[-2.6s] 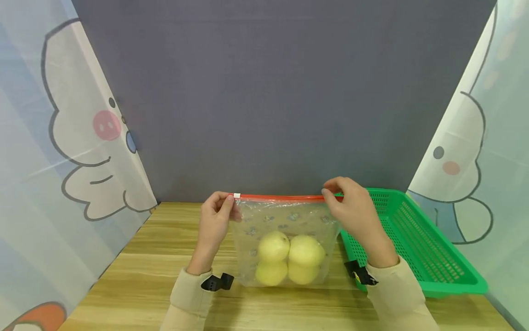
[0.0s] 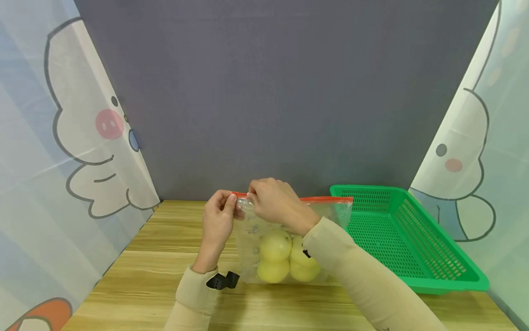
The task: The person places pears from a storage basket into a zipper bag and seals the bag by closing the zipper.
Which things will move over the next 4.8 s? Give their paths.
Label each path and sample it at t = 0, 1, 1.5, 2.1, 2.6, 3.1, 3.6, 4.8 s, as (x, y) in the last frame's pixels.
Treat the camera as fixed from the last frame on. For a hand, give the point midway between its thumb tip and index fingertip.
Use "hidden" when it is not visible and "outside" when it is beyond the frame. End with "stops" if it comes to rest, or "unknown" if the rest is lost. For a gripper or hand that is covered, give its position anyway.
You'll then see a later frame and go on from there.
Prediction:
right hand: (246, 200) (253, 201) (255, 201) (258, 201) (260, 201) (264, 202) (265, 202) (270, 203)

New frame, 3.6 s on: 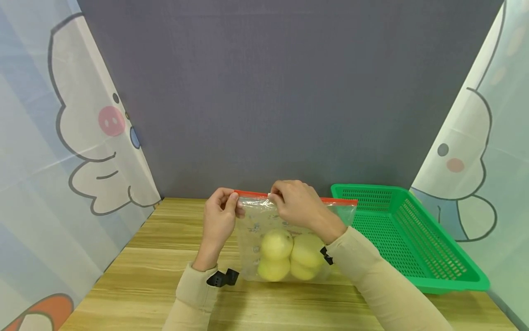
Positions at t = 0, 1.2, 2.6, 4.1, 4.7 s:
right hand: (269, 201) (274, 202) (281, 203) (290, 202) (293, 202)

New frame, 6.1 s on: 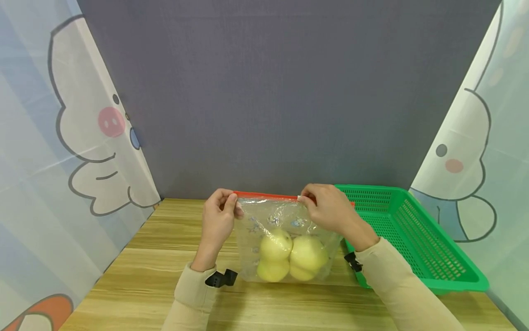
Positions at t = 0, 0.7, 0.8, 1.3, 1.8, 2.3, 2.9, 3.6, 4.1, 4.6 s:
right hand: (300, 204) (306, 205) (307, 204) (309, 205) (310, 205) (313, 205) (316, 206) (319, 205) (322, 204) (327, 204)

